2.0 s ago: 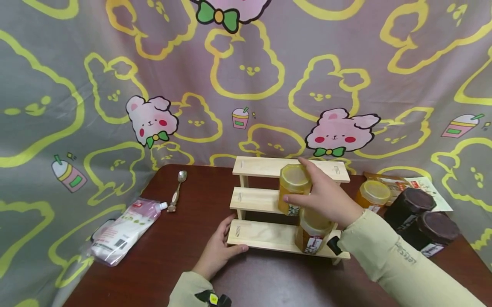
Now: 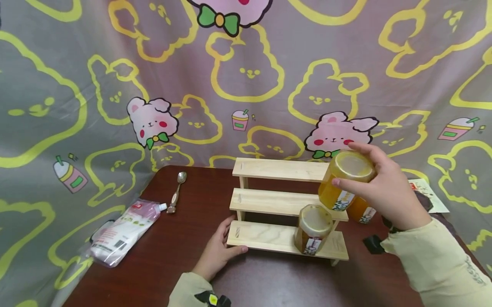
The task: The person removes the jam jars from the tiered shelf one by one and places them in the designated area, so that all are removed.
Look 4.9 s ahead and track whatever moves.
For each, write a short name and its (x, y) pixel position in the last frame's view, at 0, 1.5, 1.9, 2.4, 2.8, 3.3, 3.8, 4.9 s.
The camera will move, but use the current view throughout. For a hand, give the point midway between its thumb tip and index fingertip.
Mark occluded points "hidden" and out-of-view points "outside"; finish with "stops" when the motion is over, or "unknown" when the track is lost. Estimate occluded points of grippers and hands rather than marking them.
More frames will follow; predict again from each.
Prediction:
yellow jam jar: (345, 181) (380, 217) (380, 224) (379, 231) (380, 233) (380, 232) (381, 225) (381, 224)
right hand: (339, 162) (375, 198) (377, 206) (376, 216) (384, 220) (372, 232) (381, 228) (377, 245)

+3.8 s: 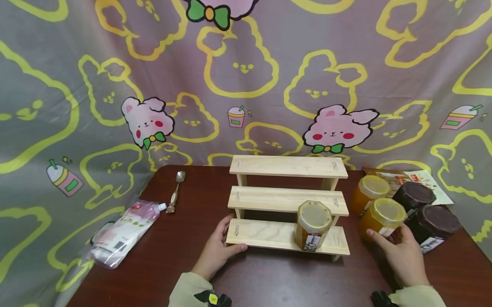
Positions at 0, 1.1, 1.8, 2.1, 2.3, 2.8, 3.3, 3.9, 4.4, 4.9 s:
amber jam jar with pale lid: (312, 225) (312, 225) (312, 225) (313, 226) (313, 226) (316, 226) (325, 230) (338, 234) (349, 237) (366, 242)
right hand: (382, 223) (378, 240) (329, 233) (314, 229) (310, 227) (310, 228) (320, 232) (331, 234) (343, 238) (360, 243)

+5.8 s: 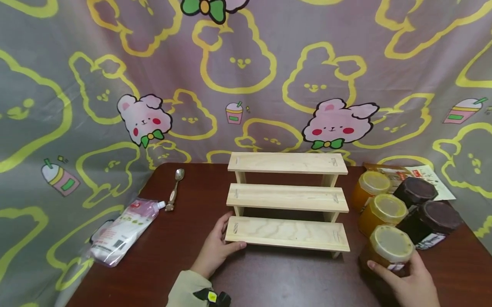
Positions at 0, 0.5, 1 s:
amber jam jar with pale lid: (386, 251) (389, 249) (397, 248)
right hand: (381, 249) (387, 249) (395, 247)

